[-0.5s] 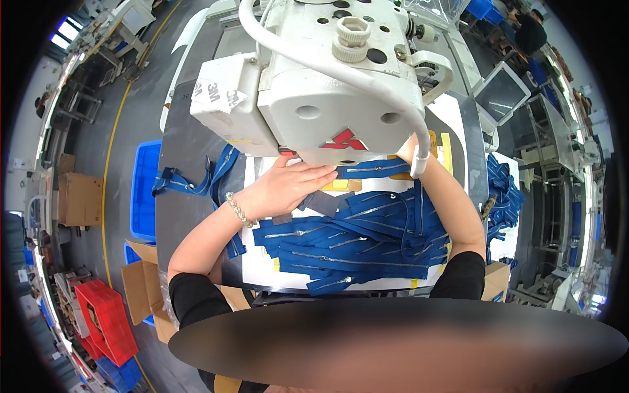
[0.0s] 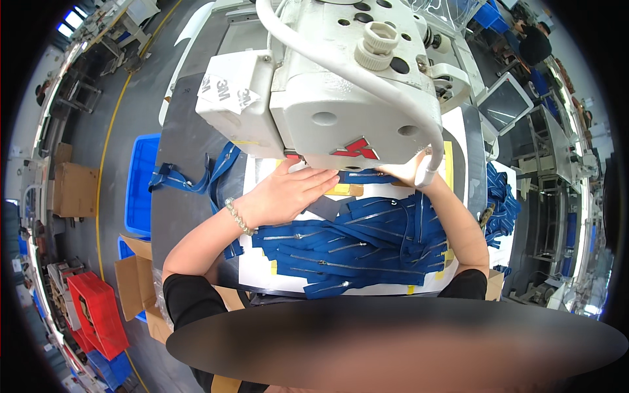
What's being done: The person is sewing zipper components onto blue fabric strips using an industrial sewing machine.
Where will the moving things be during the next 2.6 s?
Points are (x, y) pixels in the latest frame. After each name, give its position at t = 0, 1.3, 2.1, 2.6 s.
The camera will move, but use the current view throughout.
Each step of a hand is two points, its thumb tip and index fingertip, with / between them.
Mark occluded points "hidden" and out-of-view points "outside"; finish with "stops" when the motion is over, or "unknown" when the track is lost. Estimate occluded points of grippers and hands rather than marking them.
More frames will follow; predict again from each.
right hand: (367, 163)/(366, 132) (383, 190)/(380, 180) (383, 195)/(372, 187) (374, 198)/(364, 187)

